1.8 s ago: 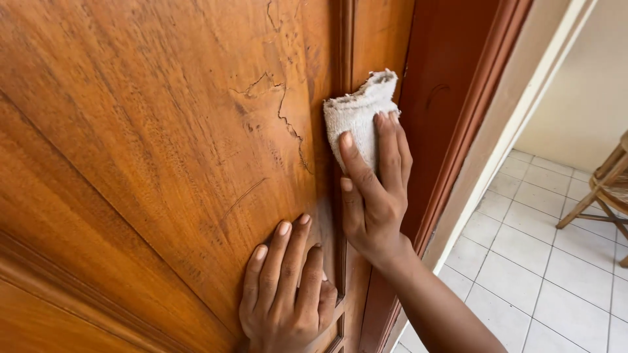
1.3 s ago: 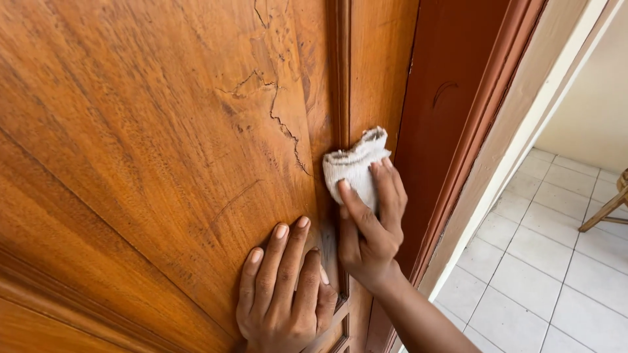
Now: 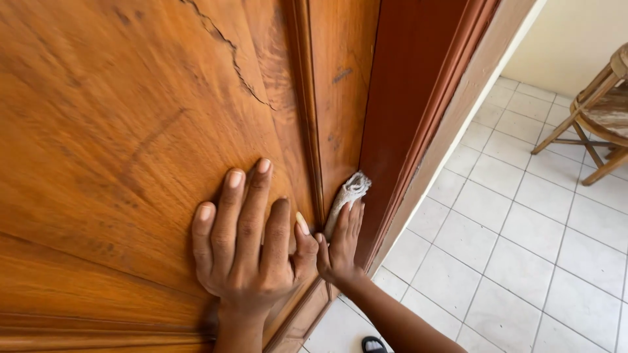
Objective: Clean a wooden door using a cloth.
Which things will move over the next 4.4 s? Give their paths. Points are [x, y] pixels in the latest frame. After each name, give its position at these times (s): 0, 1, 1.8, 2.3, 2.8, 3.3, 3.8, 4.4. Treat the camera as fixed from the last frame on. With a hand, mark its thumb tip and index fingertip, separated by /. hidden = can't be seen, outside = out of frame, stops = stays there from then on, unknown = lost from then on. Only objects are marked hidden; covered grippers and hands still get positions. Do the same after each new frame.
white cleaning cloth: [348, 196] [366, 192] [375, 182] [386, 187] [382, 212] [378, 228] [386, 233] [383, 220]
left hand: [295, 215]/[281, 200] [327, 265]/[321, 244] [356, 298]/[355, 282] [367, 287]/[366, 275] [382, 261]/[377, 252] [373, 256]/[367, 255] [372, 249]/[369, 250] [390, 266]/[389, 261]
right hand: [321, 229]/[351, 198] [333, 228]/[371, 195] [364, 220]/[380, 186] [379, 225]/[390, 196] [382, 233]/[383, 217] [379, 240]/[378, 231] [384, 241]/[383, 235] [383, 235]/[382, 227]

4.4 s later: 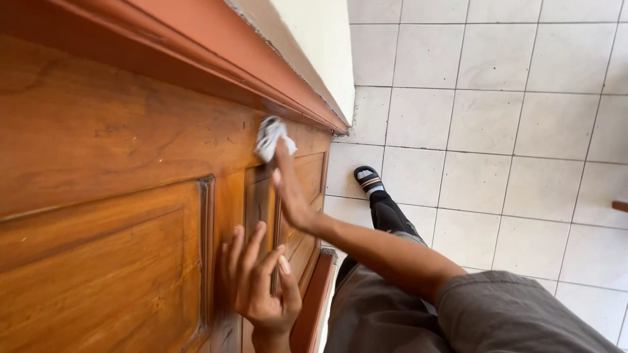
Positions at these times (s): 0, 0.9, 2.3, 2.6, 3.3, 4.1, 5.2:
white cleaning cloth: [273, 139] [299, 123] [248, 173] [189, 279] hidden hidden hidden
left hand: [279, 261]/[279, 245] [299, 222]/[298, 213] outside outside outside unknown
right hand: [277, 173]/[282, 140] [300, 136]/[298, 122] [254, 196]/[259, 166] [180, 307]/[183, 254] unknown

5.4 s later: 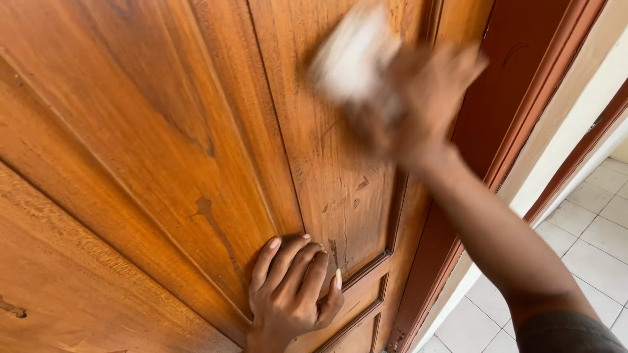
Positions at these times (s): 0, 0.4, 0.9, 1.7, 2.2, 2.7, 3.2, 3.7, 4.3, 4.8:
white cleaning cloth: [355, 56] [296, 140] [345, 168] [388, 198] [383, 211] [403, 202] [402, 197] [392, 208] [371, 246] [370, 240]
left hand: [335, 272]/[322, 254] [342, 284]/[328, 258] [380, 282]/[366, 254] [384, 259]/[362, 233] [376, 247]/[361, 233] [371, 245]/[357, 238] [367, 242]/[356, 238] [359, 241]/[347, 243] [357, 288]/[345, 276] [348, 297]/[335, 285]
right hand: [360, 94]/[377, 58] [304, 175]/[295, 151] [352, 184]/[343, 173] [375, 221]/[367, 207] [363, 244]/[369, 219] [385, 230]/[397, 201] [387, 228]/[397, 200] [383, 227]/[385, 214] [370, 262]/[359, 255] [361, 245]/[355, 247]

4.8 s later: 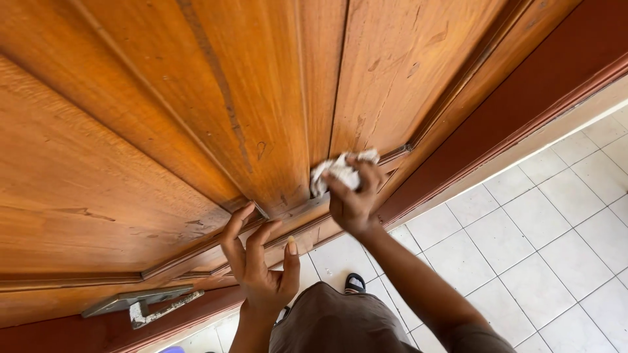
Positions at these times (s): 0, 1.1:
white cleaning cloth: [342, 172] [362, 113]
left hand: [290, 240]/[277, 221] [302, 243]/[257, 198]
right hand: [329, 174]/[320, 176] [352, 124]/[358, 112]

